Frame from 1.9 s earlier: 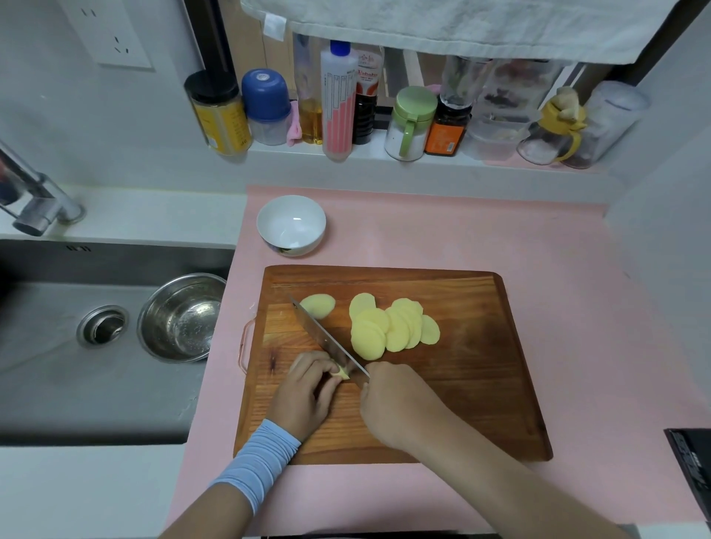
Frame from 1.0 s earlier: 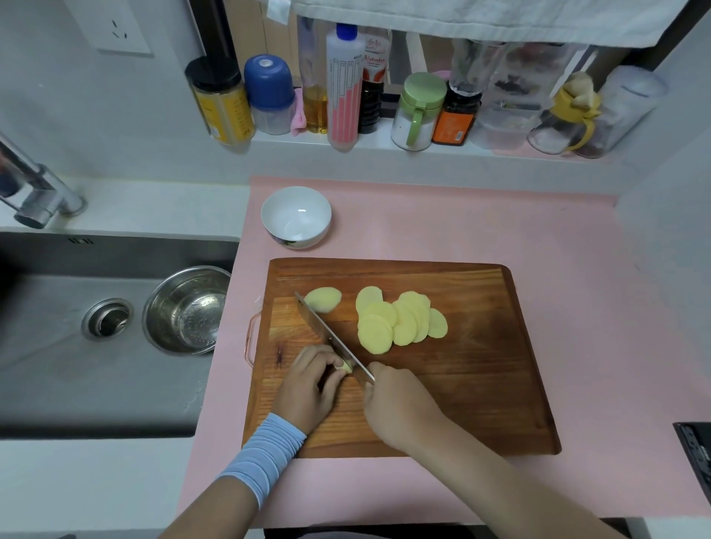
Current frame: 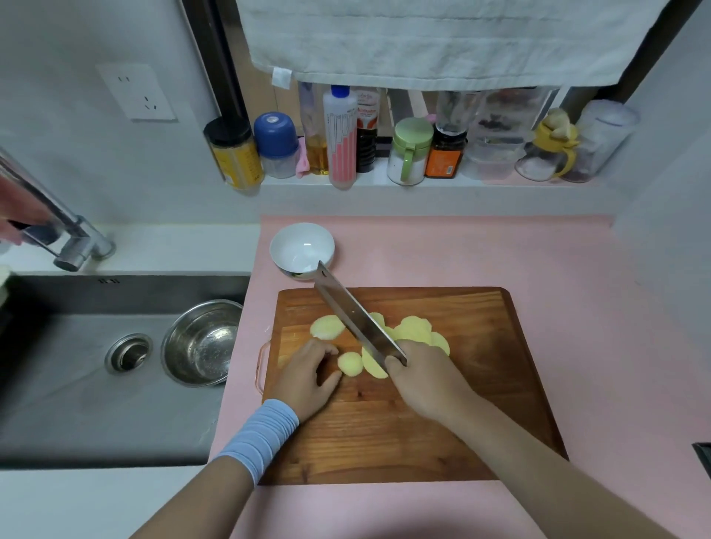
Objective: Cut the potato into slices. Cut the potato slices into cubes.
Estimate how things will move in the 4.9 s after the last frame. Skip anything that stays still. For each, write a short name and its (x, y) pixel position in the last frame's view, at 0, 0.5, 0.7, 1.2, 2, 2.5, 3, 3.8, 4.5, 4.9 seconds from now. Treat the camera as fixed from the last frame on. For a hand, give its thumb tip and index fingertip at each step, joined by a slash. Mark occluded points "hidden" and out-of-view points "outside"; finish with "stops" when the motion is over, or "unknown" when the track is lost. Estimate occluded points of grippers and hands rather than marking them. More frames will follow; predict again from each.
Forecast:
steel cleaver: (361, 321) (378, 369) (371, 374) (397, 301) (455, 288) (413, 297) (406, 308) (455, 326) (449, 341) (449, 340)
pile of potato slices: (402, 335) (402, 335) (402, 335) (402, 335) (385, 328) (362, 318) (351, 325) (344, 324) stops
small potato end piece: (350, 363) (350, 363) (350, 363) (350, 363) (350, 363) (339, 353) (329, 343) stops
small potato slice: (440, 343) (440, 343) (440, 343) (440, 343) (440, 343) (440, 343) (440, 343) (438, 355) (456, 350) (456, 348)
round potato slice: (374, 365) (374, 344) (363, 340) (316, 337) (328, 333) stops
left hand: (337, 373)/(337, 356) (358, 335)/(360, 321) (373, 353)/(373, 331) (313, 349)/(325, 336) (436, 354)/(437, 336) (377, 378)/(383, 329) (349, 356)/(343, 297) (440, 381)/(427, 349) (444, 363)/(440, 361) (443, 363)/(439, 361)
right hand: (389, 352)/(390, 371) (425, 381)/(409, 352) (428, 396)/(416, 371) (434, 335)/(422, 332) (480, 327)/(468, 328) (439, 332)/(434, 340) (430, 338)/(423, 345) (479, 364)/(471, 367) (480, 365)/(468, 353) (483, 365)/(471, 357)

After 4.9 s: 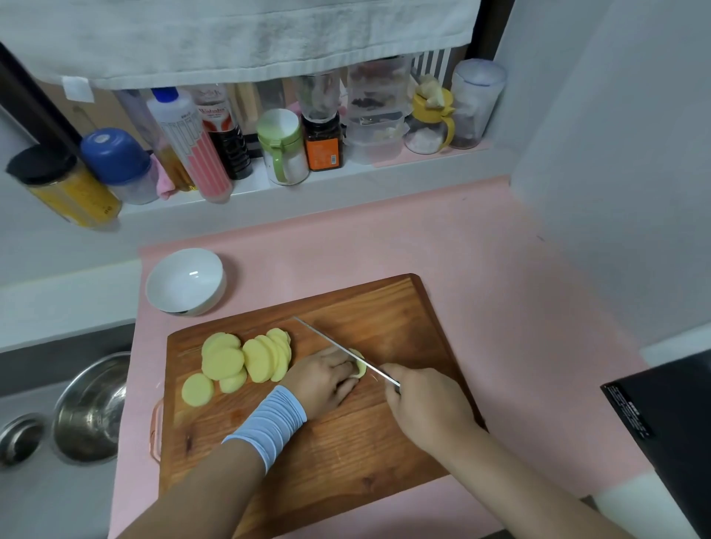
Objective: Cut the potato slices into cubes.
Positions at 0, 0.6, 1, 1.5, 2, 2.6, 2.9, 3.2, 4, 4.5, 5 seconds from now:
right hand: (387, 375)/(378, 366) (387, 367)/(383, 377) (384, 377)/(375, 375) (388, 379)/(378, 376) (378, 373)/(374, 385) (390, 384)/(385, 396) (378, 380)/(376, 395) (378, 374)/(381, 393) (372, 378)/(370, 392) (377, 383)/(375, 397) (370, 380)/(372, 394)

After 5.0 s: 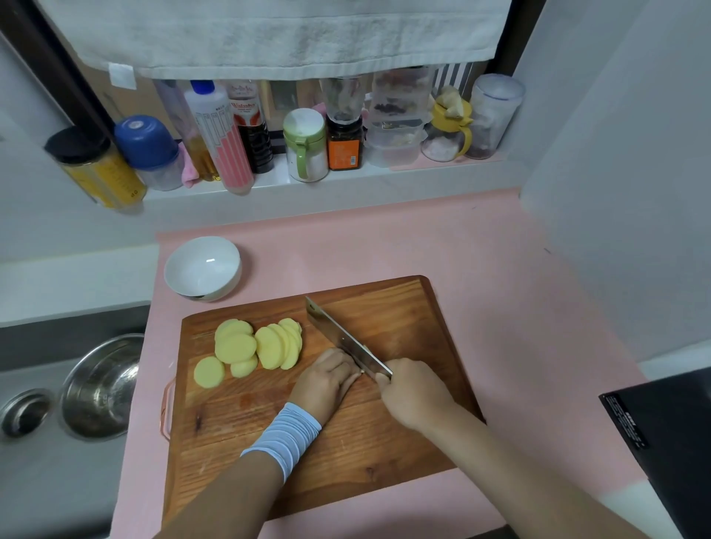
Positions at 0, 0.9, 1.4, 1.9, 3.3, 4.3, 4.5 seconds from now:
steel cleaver: (349, 341) (357, 384) (405, 340) (399, 318) (372, 360) (364, 363) (366, 364)
small potato slice: (361, 363) (361, 353) (329, 330) (371, 366) (350, 383) (356, 384) (357, 392)
left hand: (360, 368)/(358, 372) (367, 365)/(376, 352) (331, 334)/(338, 329) (365, 393)/(383, 356) (348, 411)/(350, 371) (360, 417)/(359, 401) (366, 406)/(358, 382)
right hand: (378, 372)/(379, 386) (407, 395)/(400, 378) (441, 364)/(435, 368) (423, 358)/(421, 374) (391, 390)/(389, 398) stops

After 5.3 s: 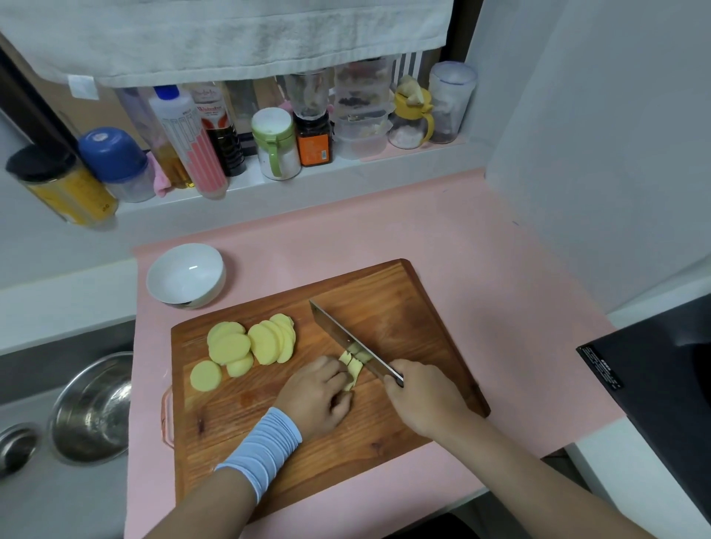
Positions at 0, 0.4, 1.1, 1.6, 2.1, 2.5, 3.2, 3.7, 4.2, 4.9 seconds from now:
steel cleaver: (355, 348) (348, 358) (360, 359) (348, 362) (360, 375) (353, 360) (357, 373) (354, 368) (352, 369) (351, 373)
left hand: (351, 389)/(349, 383) (353, 380)/(350, 384) (356, 376)/(352, 384) (355, 376)/(353, 378) (357, 373)/(358, 373) (356, 378)/(350, 377) (354, 380)/(349, 389) (353, 380)/(352, 383) (347, 386)/(348, 385) (347, 384)/(347, 387)
right hand: (385, 369)/(383, 371) (381, 377)/(378, 367) (393, 383)/(395, 388) (383, 384)/(385, 385) (398, 398)/(399, 399) (388, 384)/(389, 385) (395, 395)/(395, 399) (389, 390)/(390, 390) (388, 390)/(391, 396) (386, 396)/(387, 399)

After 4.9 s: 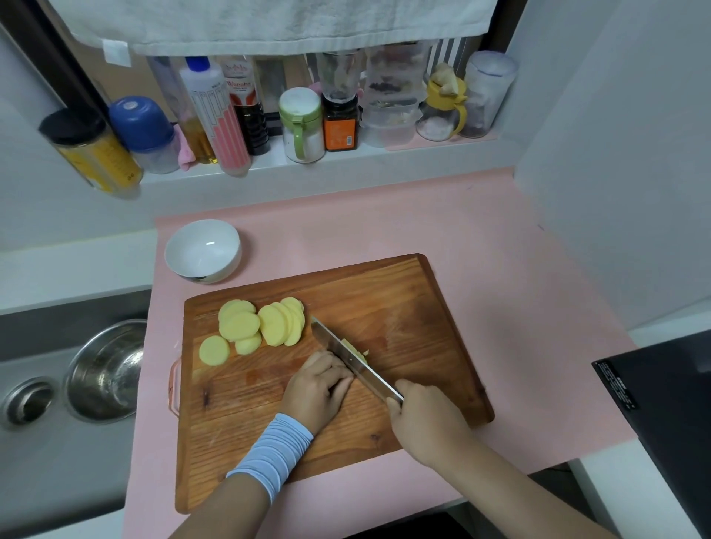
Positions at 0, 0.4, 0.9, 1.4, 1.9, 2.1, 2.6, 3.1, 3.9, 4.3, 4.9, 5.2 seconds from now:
steel cleaver: (357, 363) (370, 343) (378, 361) (366, 366) (376, 365) (391, 332) (426, 296) (424, 298) (401, 283) (349, 302) (329, 304) (323, 305)
small potato slice: (354, 352) (356, 346) (357, 339) (358, 340) (369, 334) (373, 332) (383, 326) (380, 318) (375, 307) stops
left hand: (352, 373)/(351, 376) (357, 365)/(356, 361) (339, 350)/(355, 359) (313, 338)/(341, 339) (275, 327)/(296, 311) (291, 330)/(307, 314) (395, 344)/(375, 316) (400, 308)/(402, 303) (297, 294)/(314, 281) (310, 317)/(289, 292) (286, 339)/(280, 302) (280, 346)/(272, 309)
right hand: (390, 390)/(390, 393) (398, 367)/(405, 383) (426, 386)/(426, 373) (420, 379)/(422, 366) (414, 389)/(426, 404) (422, 356)/(427, 369) (455, 326)/(456, 344) (451, 326)/(453, 341) (430, 308)/(433, 326) (375, 327)/(375, 343) (355, 330)/(357, 345) (350, 329)/(353, 345)

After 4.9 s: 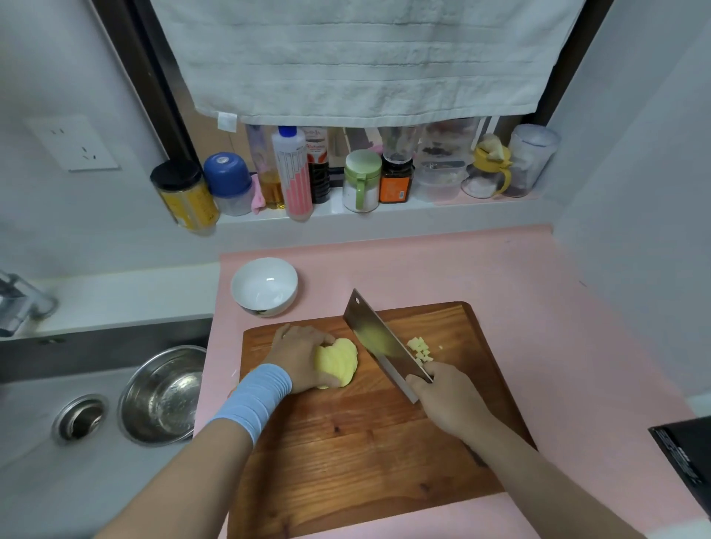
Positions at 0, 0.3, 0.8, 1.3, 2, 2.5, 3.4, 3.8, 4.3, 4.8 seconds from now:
steel cleaver: (386, 346) (380, 346) (384, 343) (422, 372) (427, 388) (423, 409) (441, 382) (440, 377) (430, 378) (448, 385)
oval potato slice: hidden hidden (322, 338) (398, 411) (415, 411) stops
left hand: (340, 377)/(335, 340) (334, 383)/(327, 347) (329, 335)/(326, 325) (396, 431)/(402, 409) (421, 428)/(409, 416) (418, 427)/(414, 419) (413, 347)/(429, 354) (414, 343)/(434, 355) (394, 346)/(416, 356) (390, 391)/(394, 389)
right hand: (411, 373)/(411, 388) (406, 371)/(407, 388) (410, 371)/(410, 386) (444, 402)/(449, 424) (457, 412)/(464, 424) (464, 430)/(452, 415) (481, 403)/(472, 392) (479, 390)/(471, 386) (475, 391)/(468, 385) (480, 413)/(473, 423)

